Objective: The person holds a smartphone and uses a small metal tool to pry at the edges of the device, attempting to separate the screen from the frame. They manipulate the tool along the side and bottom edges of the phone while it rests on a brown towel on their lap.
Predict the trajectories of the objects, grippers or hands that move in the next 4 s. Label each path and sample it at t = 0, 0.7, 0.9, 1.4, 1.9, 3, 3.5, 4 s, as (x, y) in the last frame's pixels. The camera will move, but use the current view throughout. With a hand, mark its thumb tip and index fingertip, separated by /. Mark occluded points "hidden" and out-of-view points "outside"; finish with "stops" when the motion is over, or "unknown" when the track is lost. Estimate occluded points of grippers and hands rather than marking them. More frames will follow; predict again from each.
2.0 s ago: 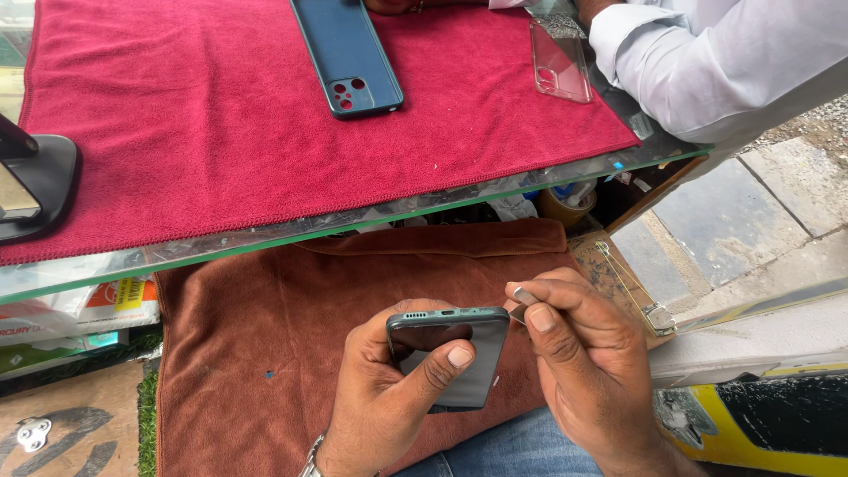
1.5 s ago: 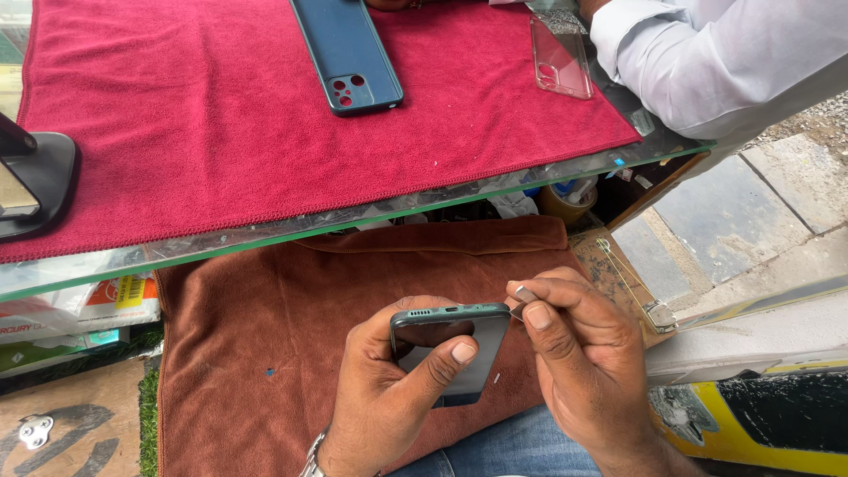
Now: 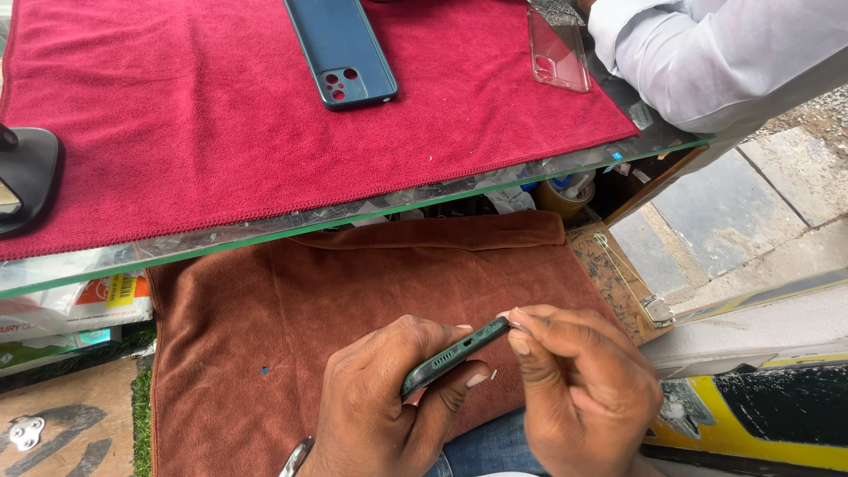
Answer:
dark green smartphone: (454, 358) (434, 378) (433, 385) (434, 384) (429, 366) (423, 366) (385, 334) (416, 360)
small metal pry tool: (510, 322) (558, 291) (520, 316) (503, 328) (501, 318) (493, 319) (515, 321) (488, 338)
left hand: (491, 374)/(465, 348) (444, 353)/(429, 330) (420, 348)/(415, 323) (439, 355)/(430, 333) (447, 355)/(443, 330) (464, 365)/(448, 342) (422, 334)/(404, 318) (457, 384)/(416, 364)
right hand: (516, 328)/(520, 322) (571, 306)/(551, 283) (543, 328)/(522, 296) (523, 338)/(510, 318) (516, 331)/(507, 323) (490, 337)/(494, 335) (532, 331)/(522, 319) (505, 342)/(492, 322)

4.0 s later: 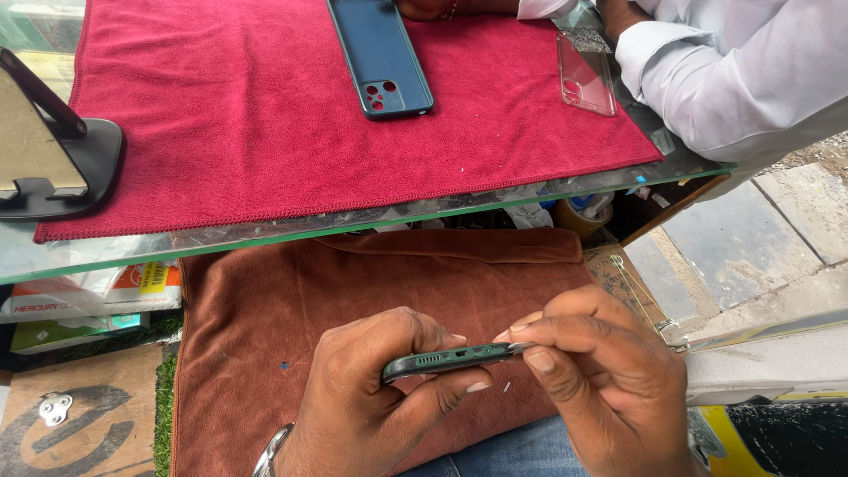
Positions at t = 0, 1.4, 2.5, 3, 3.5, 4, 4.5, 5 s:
dark green smartphone: (448, 362) (456, 362) (437, 343) (457, 347) (457, 352) (448, 345) (460, 358) (464, 389)
small metal pry tool: (517, 346) (501, 351) (452, 338) (503, 320) (467, 331) (452, 335) (468, 348) (581, 300)
left hand: (486, 388)/(448, 365) (496, 386)/(447, 372) (471, 355)/(440, 343) (489, 375)/(445, 363) (497, 381)/(455, 362) (480, 365)/(452, 349) (504, 385)/(462, 366) (502, 365)/(481, 346)
right hand: (533, 351)/(521, 331) (518, 360)/(511, 336) (479, 339)/(465, 322) (510, 331)/(499, 313) (481, 344)/(468, 325) (479, 347)/(464, 326) (480, 355)/(473, 343) (594, 308)/(579, 283)

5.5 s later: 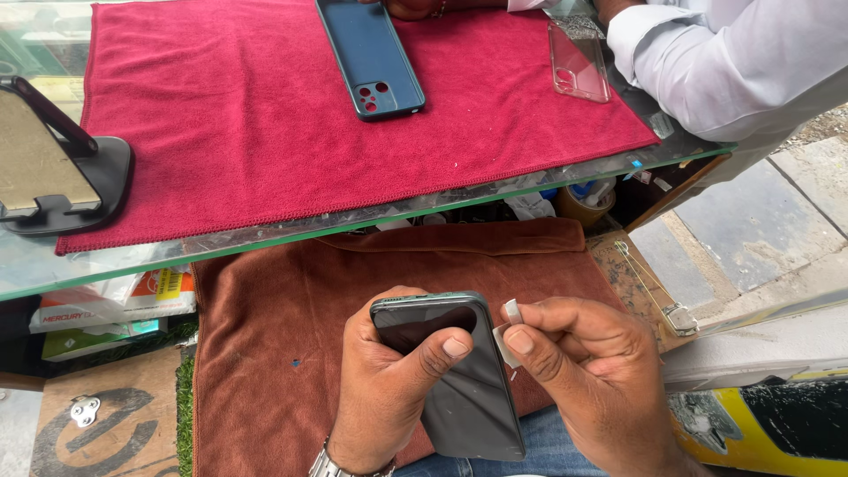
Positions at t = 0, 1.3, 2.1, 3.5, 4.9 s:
dark green smartphone: (457, 374) (420, 349) (429, 355) (418, 365) (394, 342)
small metal pry tool: (507, 331) (511, 361) (492, 346) (485, 366) (482, 360)
left hand: (461, 336)/(453, 320) (385, 294)/(388, 290) (442, 328)/(418, 322) (427, 354)/(392, 352) (365, 316)/(355, 311)
right hand: (526, 339)/(513, 316) (521, 371)/(508, 357) (493, 363)/(497, 346) (492, 387)/(487, 367) (491, 372)/(491, 353)

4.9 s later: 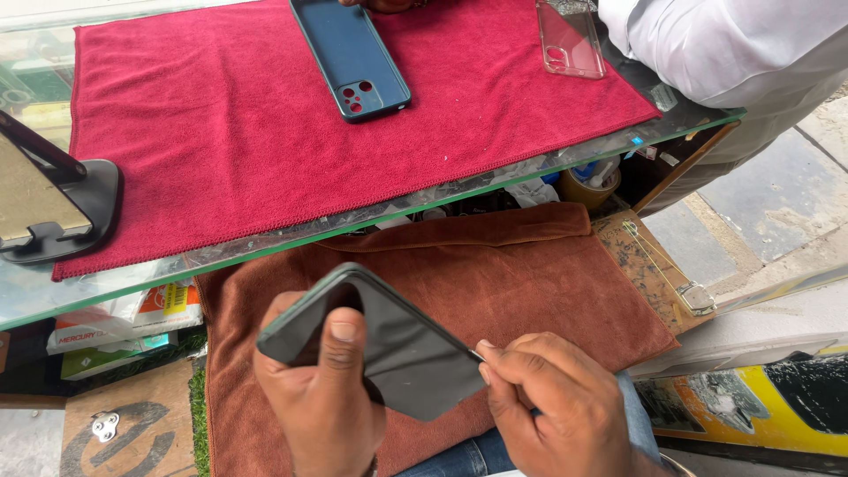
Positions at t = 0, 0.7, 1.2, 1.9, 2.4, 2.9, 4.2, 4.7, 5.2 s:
dark green smartphone: (382, 342) (389, 342) (459, 343) (472, 296) (442, 346) (397, 337) (376, 346) (399, 334) (413, 331)
small metal pry tool: (477, 354) (479, 353) (501, 327) (538, 284) (557, 317) (551, 364) (513, 327) (527, 346) (528, 336)
left hand: (348, 318)/(343, 313) (344, 305)/(351, 302) (479, 359)/(447, 339) (396, 292)/(381, 277) (364, 299)/(386, 302) (317, 316)/(332, 304) (341, 342)/(303, 334) (343, 321)/(323, 301) (382, 311)/(350, 284)

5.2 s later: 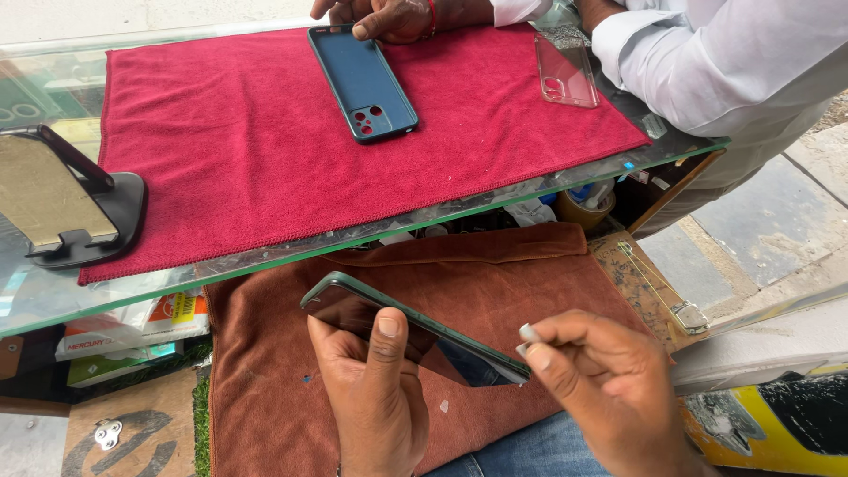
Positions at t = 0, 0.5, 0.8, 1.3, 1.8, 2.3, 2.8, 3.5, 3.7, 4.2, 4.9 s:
dark green smartphone: (417, 333) (423, 335) (400, 332) (405, 340) (444, 359) (420, 344) (420, 338) (433, 351) (447, 360) (438, 342) (412, 338)
small metal pry tool: (526, 341) (492, 340) (481, 347) (486, 363) (524, 341) (501, 351) (493, 356) (499, 365) (507, 370) (512, 365) (492, 350)
left hand: (390, 312)/(359, 288) (424, 322)/(372, 302) (424, 324)/(360, 311) (422, 330)/(364, 303) (439, 335)/(384, 308) (448, 328)/(383, 307) (457, 332)/(387, 313) (466, 336)/(399, 304) (468, 337)/(415, 306) (440, 314)/(401, 297) (375, 286)/(376, 290)
right hand: (543, 355)/(529, 337) (502, 352)/(503, 331) (479, 358)/(486, 349) (490, 373)/(491, 356) (537, 341)/(520, 332) (506, 364)/(508, 345) (493, 363)/(502, 357) (502, 382)/(506, 374) (512, 384)/(512, 385) (513, 371)/(519, 365) (501, 360)/(486, 327)

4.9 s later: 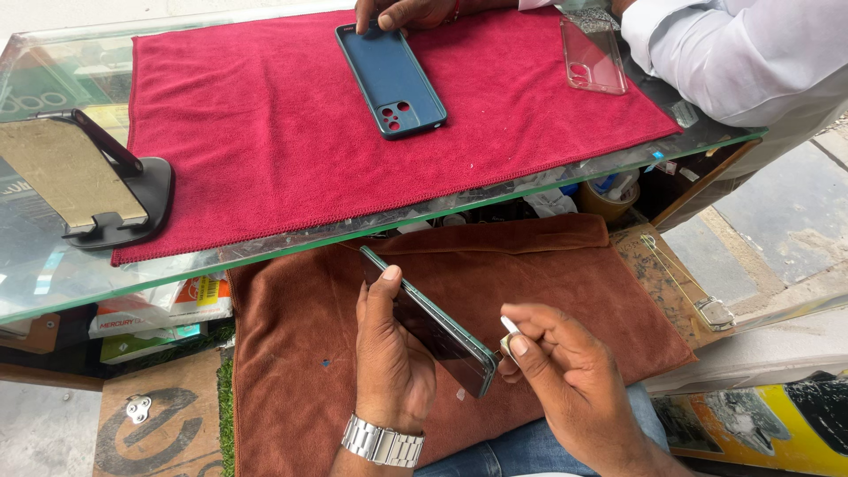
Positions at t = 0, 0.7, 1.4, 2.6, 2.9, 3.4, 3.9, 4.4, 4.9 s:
dark green smartphone: (428, 325) (476, 304) (476, 309) (493, 302) (492, 302) (535, 350) (477, 284) (396, 323) (362, 337)
small metal pry tool: (509, 338) (521, 304) (526, 309) (548, 299) (538, 300) (597, 231) (570, 287) (474, 350) (464, 367)
left hand: (392, 271)/(393, 276) (475, 294)/(481, 306) (448, 280)/(478, 310) (535, 333)/(480, 263) (530, 344)/(454, 253) (532, 422)/(500, 273) (394, 293)/(394, 247) (338, 285)/(312, 257) (293, 289)/(286, 264)
right hand: (517, 348)/(502, 316) (515, 370)/(510, 310) (528, 362)/(510, 298) (565, 389)/(545, 285) (561, 391)/(532, 287) (590, 306)/(582, 235) (533, 316)/(548, 293) (447, 388)/(459, 348) (474, 379)/(470, 357)

